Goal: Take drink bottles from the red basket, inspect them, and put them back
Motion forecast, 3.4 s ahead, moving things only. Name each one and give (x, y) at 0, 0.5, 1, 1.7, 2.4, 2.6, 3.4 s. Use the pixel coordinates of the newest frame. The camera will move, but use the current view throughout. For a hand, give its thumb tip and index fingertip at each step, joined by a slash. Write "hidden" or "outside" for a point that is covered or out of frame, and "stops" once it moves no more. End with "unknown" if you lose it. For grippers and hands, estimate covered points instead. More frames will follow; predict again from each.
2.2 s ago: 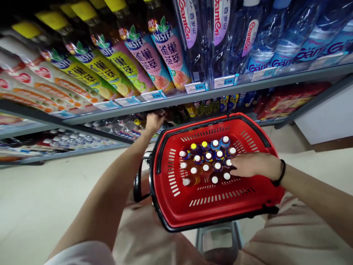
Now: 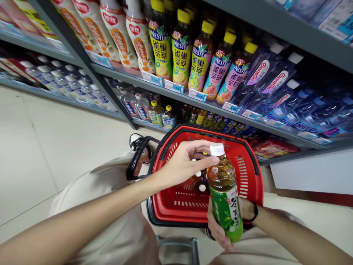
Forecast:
green-label tea bottle with white cap: (225, 194) (224, 194) (223, 193) (209, 150) (212, 153) (211, 150) (205, 152)
left hand: (222, 161)/(224, 151) (219, 161)/(221, 152) (219, 158)/(222, 151) (191, 122)/(195, 124) (193, 129)/(196, 129) (193, 128)/(196, 130) (195, 125)/(191, 130)

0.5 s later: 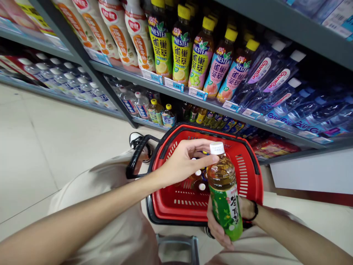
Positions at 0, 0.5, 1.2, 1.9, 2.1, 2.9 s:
green-label tea bottle with white cap: (224, 193) (223, 192) (209, 149) (212, 152) (212, 149) (205, 151)
left hand: (220, 160)/(222, 151) (219, 157)/(222, 150) (191, 120)/(195, 123) (193, 128)/(196, 127) (194, 126)/(196, 129) (195, 123)/(191, 128)

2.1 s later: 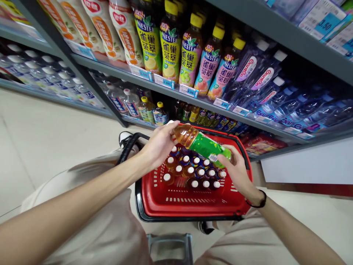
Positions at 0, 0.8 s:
green-label tea bottle with white cap: (201, 144) (194, 147)
right hand: (217, 156)/(220, 149) (208, 166)/(206, 160)

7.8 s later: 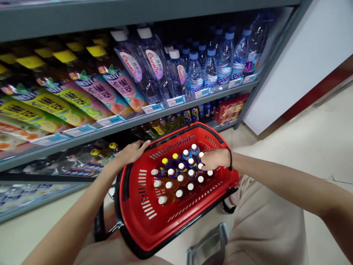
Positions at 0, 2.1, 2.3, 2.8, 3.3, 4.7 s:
blue and yellow label drink bottle: hidden hidden (159, 130) (144, 139) (156, 158) (148, 165)
left hand: (150, 142)/(147, 145) (171, 120)/(167, 122) (159, 127)/(155, 128) (114, 142)/(119, 144) (126, 154)/(134, 160) (98, 166)/(117, 163)
right hand: (202, 168)/(206, 164) (215, 177)/(211, 178) (204, 174)/(203, 175) (187, 157)/(188, 155) (170, 150)/(168, 151) (172, 169)/(171, 152)

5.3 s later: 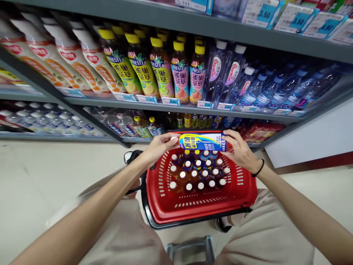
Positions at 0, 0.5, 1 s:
blue and yellow label drink bottle: (200, 142) (200, 167) (212, 155)
left hand: (180, 139)/(180, 137) (200, 159)/(204, 167) (202, 154)/(197, 165)
right hand: (221, 151)/(220, 138) (195, 182)/(201, 149) (225, 140)/(227, 152)

